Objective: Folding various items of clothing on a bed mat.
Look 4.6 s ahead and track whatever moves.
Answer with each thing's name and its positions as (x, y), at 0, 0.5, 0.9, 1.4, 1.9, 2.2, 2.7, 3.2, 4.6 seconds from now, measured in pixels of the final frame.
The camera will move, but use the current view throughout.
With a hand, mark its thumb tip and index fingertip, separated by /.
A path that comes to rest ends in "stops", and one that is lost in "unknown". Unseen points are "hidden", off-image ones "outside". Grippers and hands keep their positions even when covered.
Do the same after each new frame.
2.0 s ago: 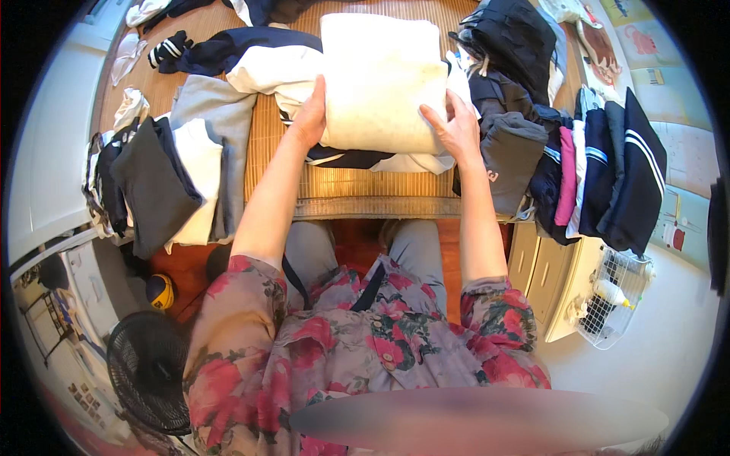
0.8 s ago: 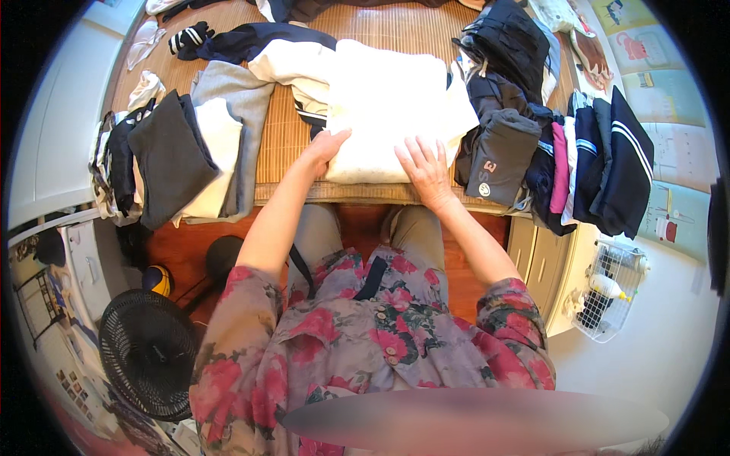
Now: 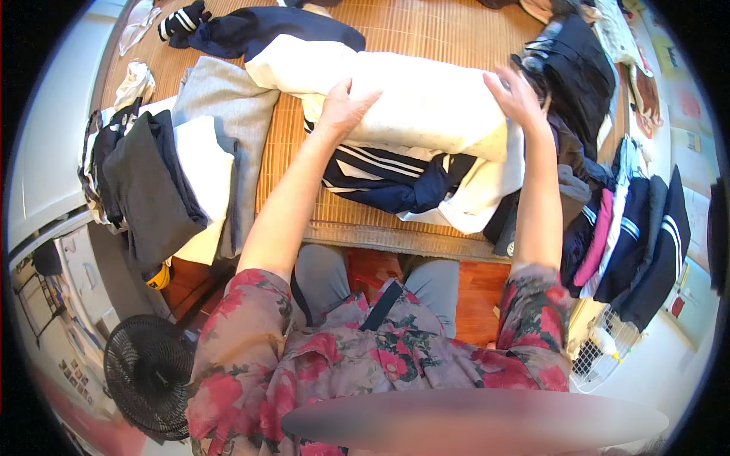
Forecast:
cream knit garment: (420, 103) (435, 106) (446, 110) (449, 109) (449, 109) (521, 81) (585, 116) (598, 115) (598, 115)
white and navy track jacket: (371, 169) (371, 169) (371, 169) (371, 169) (371, 169) (371, 169) (371, 169) (393, 141) (542, 176)
left hand: (384, 91)/(371, 80) (397, 95)/(366, 72) (398, 111)/(377, 98) (409, 135)/(396, 123) (401, 141)/(389, 137) (426, 78)/(447, 71) (367, 137)/(363, 122) (390, 184)/(392, 156) unknown
right hand: (483, 84)/(496, 71) (481, 127)/(509, 112) (443, 126)/(431, 129) (446, 114)/(442, 115) (456, 117)/(469, 114) (548, 99)/(542, 71) (601, 122)/(621, 121) (451, 187)/(464, 155) unknown

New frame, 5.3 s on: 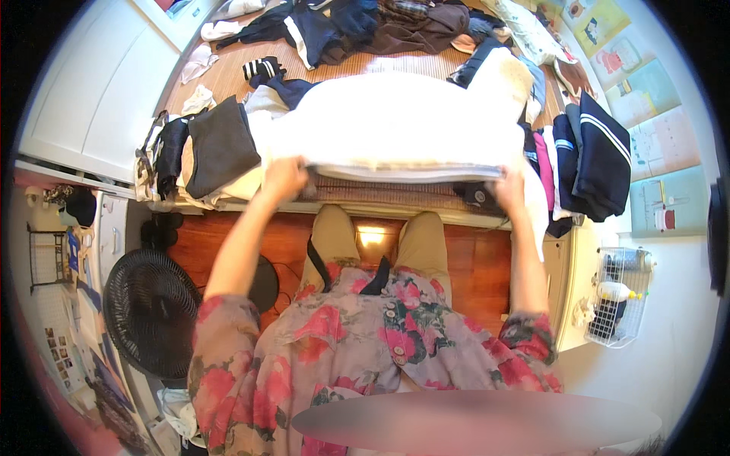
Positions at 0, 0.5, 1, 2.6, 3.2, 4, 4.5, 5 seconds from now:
white and navy track jacket: (394, 123) (390, 187) (396, 91) (387, 108) (389, 126) (389, 129) (384, 123) (386, 138)
left hand: (299, 169)/(301, 159) (293, 268)/(290, 261) outside (282, 77)/(266, 69) (364, 173)/(357, 171) (378, 209)/(377, 198) (340, 154)/(334, 152) (327, 154)/(321, 144)
right hand: (500, 172)/(499, 162) (479, 273)/(478, 268) (497, 13)/(506, 7) (420, 206)/(422, 207) (418, 174)/(436, 172) (424, 207)/(429, 198) (406, 170)/(405, 168) (369, 91)/(371, 99)

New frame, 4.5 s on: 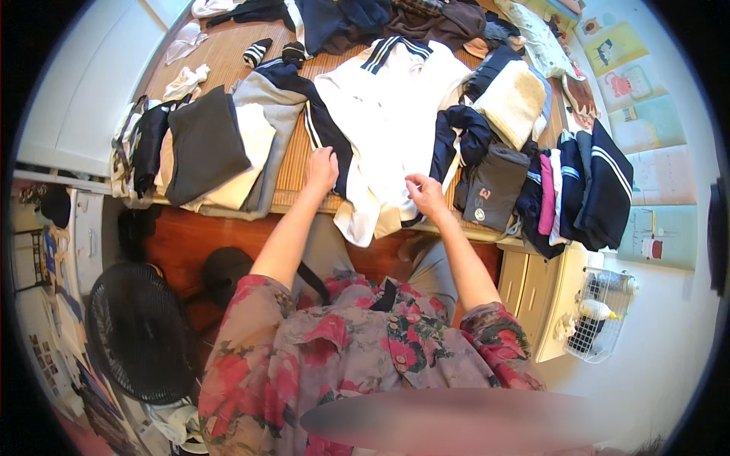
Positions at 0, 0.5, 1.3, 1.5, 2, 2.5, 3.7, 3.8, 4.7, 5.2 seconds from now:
white and navy track jacket: (388, 128) (386, 142) (383, 136) (399, 136) (400, 136) (399, 134) (394, 133) (394, 135) (389, 139) (386, 133)
left hand: (337, 157)/(330, 153) (321, 155)/(316, 143) (309, 159)/(308, 143) (310, 159)/(308, 138) (304, 158)/(297, 139) (309, 157)/(302, 135) (315, 121)/(304, 106) (323, 146)/(317, 133) (343, 192)/(329, 171) (381, 206)/(378, 200)
right hand: (407, 182)/(406, 179) (372, 89)/(374, 97) (390, 56)/(394, 57) (418, 27)/(418, 20) (425, 94)/(427, 88) (433, 173)/(446, 163) (352, 167)/(353, 146) (368, 171)/(370, 153) (426, 223)/(431, 215) (418, 223)/(423, 217)

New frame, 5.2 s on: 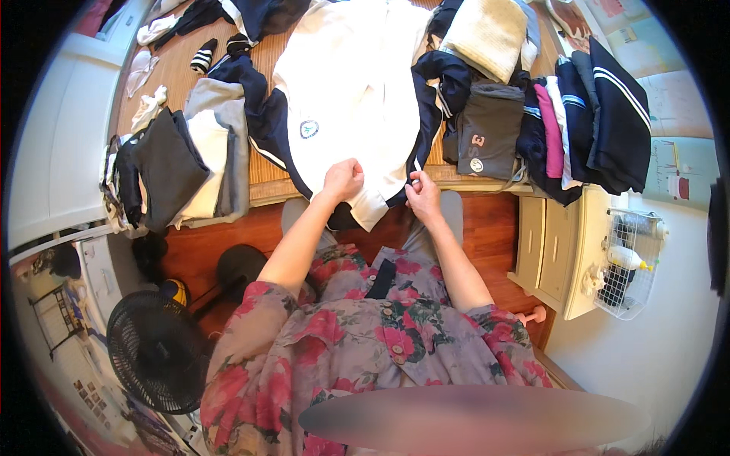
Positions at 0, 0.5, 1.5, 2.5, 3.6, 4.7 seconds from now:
white and navy track jacket: (351, 97) (345, 100) (356, 103) (355, 115) (366, 113) (362, 113)
left hand: (362, 176)/(357, 170) (330, 193)/(325, 185) (374, 163)/(370, 129) (366, 167)/(363, 141) unknown
right hand: (406, 185)/(410, 177) (426, 154)/(424, 163) (516, 149)/(526, 137) (411, 20)/(415, 24) (464, 38)/(464, 36) (398, 15)/(397, 10)

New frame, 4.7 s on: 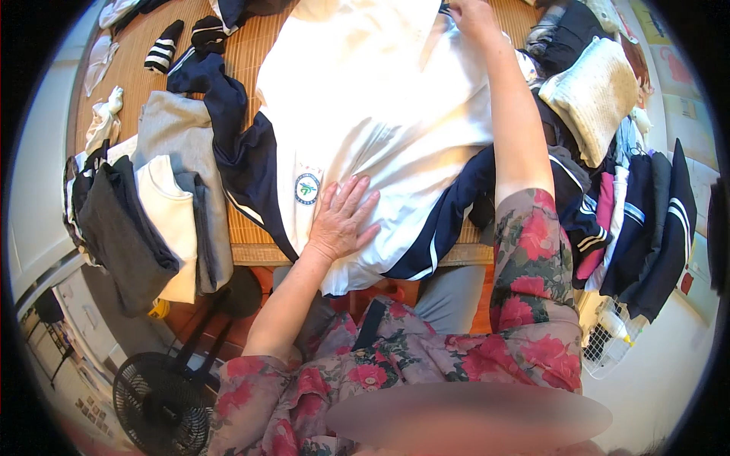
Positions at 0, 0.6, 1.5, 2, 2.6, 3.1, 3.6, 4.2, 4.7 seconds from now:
white and navy track jacket: (374, 128) (375, 128) (374, 130) (374, 131) (375, 146) (377, 137) (393, 143) (393, 161) (382, 224)
right hand: (451, 10)/(450, 1) (479, 33)/(481, 35) (439, 29)/(448, 7) (430, 49)/(428, 22) (522, 239)/(520, 230) (562, 195)/(559, 196) (562, 227)/(549, 217) (609, 219)/(601, 219) (577, 235)/(564, 207)

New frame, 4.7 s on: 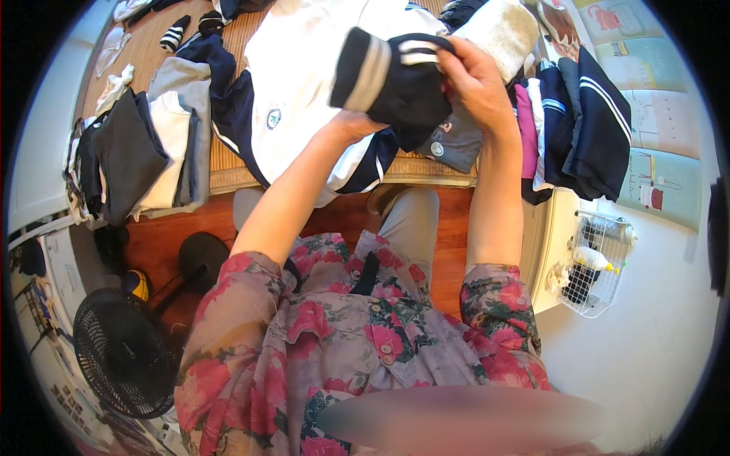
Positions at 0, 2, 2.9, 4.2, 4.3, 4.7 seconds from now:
white and navy track jacket: (319, 91) (352, 58) (383, 140) (335, 90) (334, 90) (324, 91)
left hand: (422, 114)/(424, 75) (623, 128)/(630, 137) (582, 74)/(587, 80) (257, 86)/(248, 69) (274, 84)/(267, 66) (406, 146)/(415, 121)
right hand: (442, 56)/(429, 47) (424, 162)/(427, 168) (462, 171)/(461, 172) (330, 148)/(330, 124) (339, 145)/(340, 123) (438, 159)/(437, 149)

